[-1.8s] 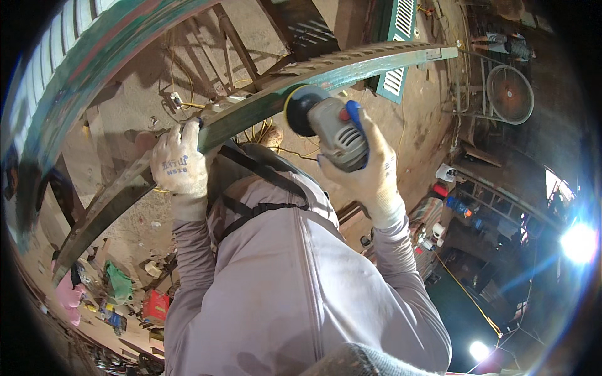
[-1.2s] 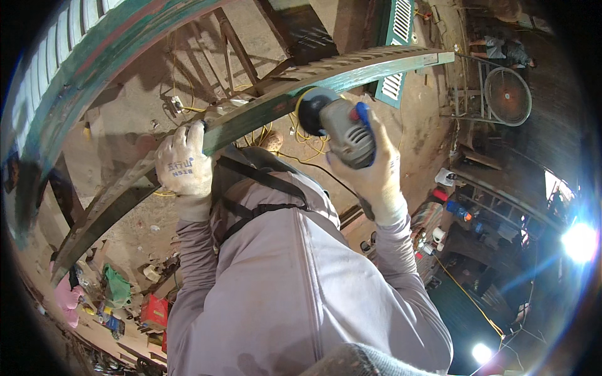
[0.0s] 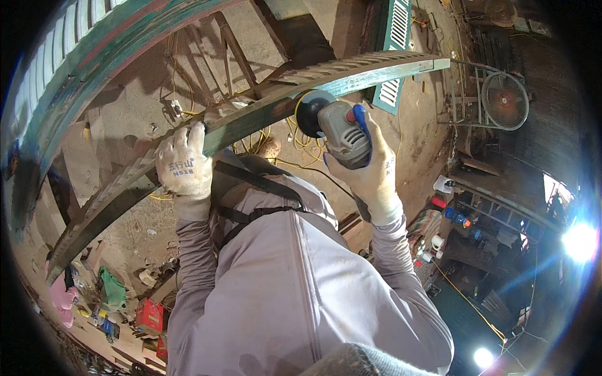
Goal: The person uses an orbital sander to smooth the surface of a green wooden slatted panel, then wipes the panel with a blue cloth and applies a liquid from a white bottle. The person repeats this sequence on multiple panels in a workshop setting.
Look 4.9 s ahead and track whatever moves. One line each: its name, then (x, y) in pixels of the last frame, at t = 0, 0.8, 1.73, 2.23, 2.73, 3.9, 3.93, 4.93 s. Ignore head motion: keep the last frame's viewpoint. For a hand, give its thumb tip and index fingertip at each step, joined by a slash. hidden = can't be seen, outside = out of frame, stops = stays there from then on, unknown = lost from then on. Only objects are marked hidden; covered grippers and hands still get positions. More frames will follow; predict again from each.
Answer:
grey and black disc sander: (341, 132) (318, 149) (370, 107) (446, 98) (458, 87) (462, 77) (464, 77) (414, 74)
green slatted wooden shutter panel: (259, 108) (253, 112) (274, 102) (325, 74) (318, 77) (302, 71) (303, 72) (260, 94)
left hand: (196, 144)/(196, 125) (192, 141)/(193, 128) (206, 147)/(192, 126) (248, 120)/(216, 107) (234, 127)/(205, 113) (219, 128)/(185, 112) (221, 128)/(186, 112) (237, 118)/(204, 98)
right hand: (330, 155)/(357, 111) (316, 175)/(341, 124) (359, 130)/(387, 92) (437, 106)/(453, 88) (452, 92)/(462, 76) (457, 83)/(465, 68) (458, 82)/(466, 68) (406, 88)/(418, 55)

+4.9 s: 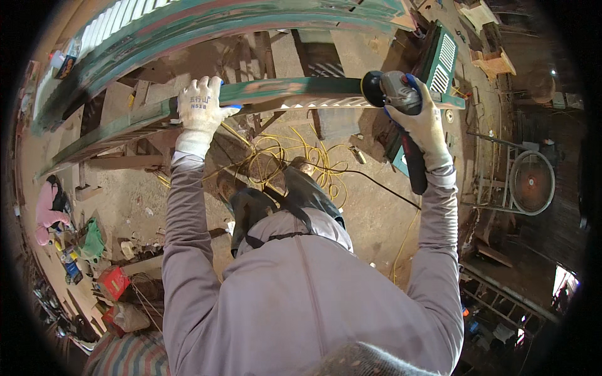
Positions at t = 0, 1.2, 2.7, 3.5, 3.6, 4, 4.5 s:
grey and black disc sander: (401, 95) (389, 93) (327, 226) (308, 216) (307, 207) (292, 180) (298, 174)
green slatted wooden shutter panel: (259, 96) (249, 94) (168, 111) (175, 108) (179, 106) (212, 99) (200, 98)
left hand: (234, 109)/(213, 84) (174, 121)/(156, 95) (140, 125)/(124, 101) (138, 123)/(120, 103) stops
right hand: (389, 106)/(407, 77) (375, 105)/(399, 76) (322, 222)/(360, 207) (299, 213)/(333, 195) (296, 203)/(331, 185) (272, 188)/(315, 161) (279, 182)/(318, 156)

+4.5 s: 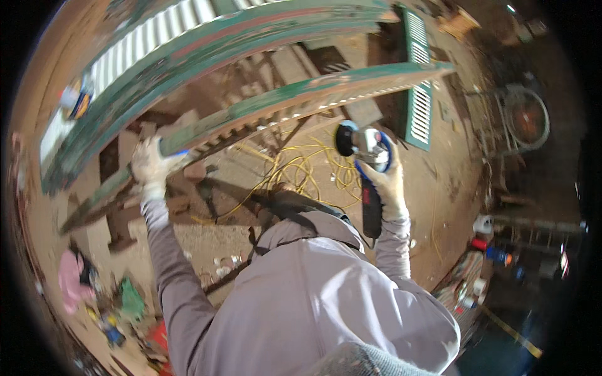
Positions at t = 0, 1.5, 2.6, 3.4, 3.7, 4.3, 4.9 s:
grey and black disc sander: (371, 153) (278, 221) (145, 228) (141, 237) (155, 232) (153, 231) (150, 227)
green slatted wooden shutter panel: (249, 115) (148, 173) (138, 193) stops
left hand: (185, 154)/(161, 137) (123, 191)/(106, 172) (115, 212)/(111, 201) (119, 220)/(113, 203) stops
right hand: (359, 164)/(380, 136) (269, 216)/(296, 186) (142, 241)/(149, 209) (143, 252)/(142, 221) (152, 244)/(157, 215) (152, 243)/(156, 215) (149, 240)/(153, 211)

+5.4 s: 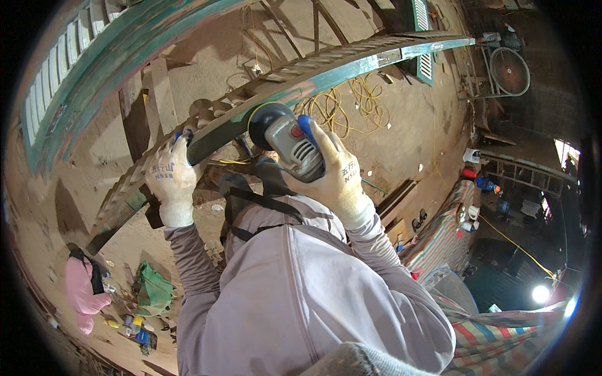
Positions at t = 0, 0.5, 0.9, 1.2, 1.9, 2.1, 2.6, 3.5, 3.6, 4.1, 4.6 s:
grey and black disc sander: (293, 147) (300, 135) (335, 120) (281, 142) (409, 121) (408, 129) (409, 133) (367, 147) (350, 156) (295, 219) (286, 206)
green slatted wooden shutter panel: (252, 105) (270, 89) (274, 85) (280, 86) (320, 53) (318, 49) (326, 44) (229, 93) (209, 104) (171, 127) (166, 129)
left hand: (193, 151)/(183, 132) (195, 150)/(183, 131) (192, 147)/(182, 128) (187, 147)/(179, 130) (190, 133)/(166, 118) (183, 131)/(159, 116) (184, 127)/(156, 108) (163, 142)/(130, 126) (147, 153)/(118, 137) (124, 184)/(98, 168) (101, 208)/(79, 197)
right hand: (295, 173)/(313, 119) (301, 163)/(321, 110) (324, 147)/(348, 99) (287, 172)/(300, 113) (403, 115)/(421, 100) (405, 122)/(421, 110) (407, 128)/(421, 115) (380, 126)/(392, 107) (364, 136)/(380, 116) (297, 201)/(332, 175) (282, 190)/(312, 161)

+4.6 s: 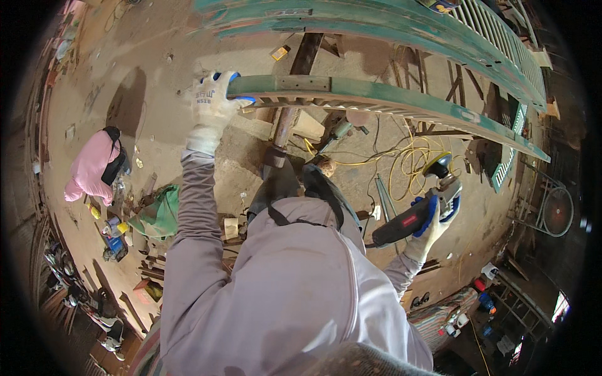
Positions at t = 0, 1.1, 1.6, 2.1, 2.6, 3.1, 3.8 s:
grey and black disc sander: (423, 211) (248, 129) (227, 117) (220, 122) (224, 127) (228, 130) (250, 136)
green slatted wooden shutter panel: (381, 99) (335, 85) (333, 82) (323, 81) (335, 86) (327, 87) (324, 86)
left hand: (246, 102)/(229, 74) (257, 101)/(246, 83) (257, 103)/(250, 87) (253, 105)/(244, 87) (260, 107)/(253, 91) (256, 108)/(249, 96) (257, 114)/(247, 93)
right hand: (435, 198)/(455, 191) (233, 151)/(270, 104) (215, 140)/(247, 89) (210, 146)/(241, 94) (215, 150)/(243, 100) (218, 154)/(248, 102) (233, 157)/(271, 111)

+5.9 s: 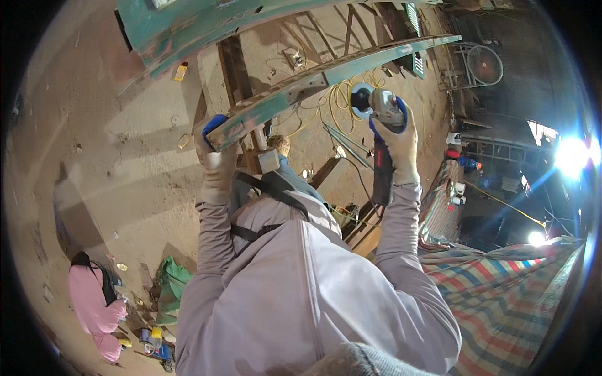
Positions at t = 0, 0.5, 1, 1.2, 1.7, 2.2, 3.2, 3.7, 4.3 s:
grey and black disc sander: (385, 118) (378, 161) (378, 186) (379, 194) (386, 198) (419, 174) (450, 111) (461, 95) (454, 84)
green slatted wooden shutter panel: (334, 71) (350, 70) (351, 60) (346, 63) (329, 58) (383, 39) (381, 65) (370, 76) (376, 64)
left hand: (235, 132)/(214, 119) (235, 141)/(214, 117) (220, 128)/(203, 106) (219, 130)/(204, 103) (231, 100)/(203, 88) (326, 46)/(301, 48) (364, 84)/(343, 87) (363, 95)/(351, 103) (365, 92)/(353, 104)
right hand: (375, 121)/(393, 101) (396, 152)/(374, 143) (402, 181)/(387, 166) (403, 192)/(387, 176) (406, 194)/(394, 181) (432, 176)/(423, 162) (459, 109)/(450, 102) (460, 83)/(458, 87) (465, 80)/(453, 75)

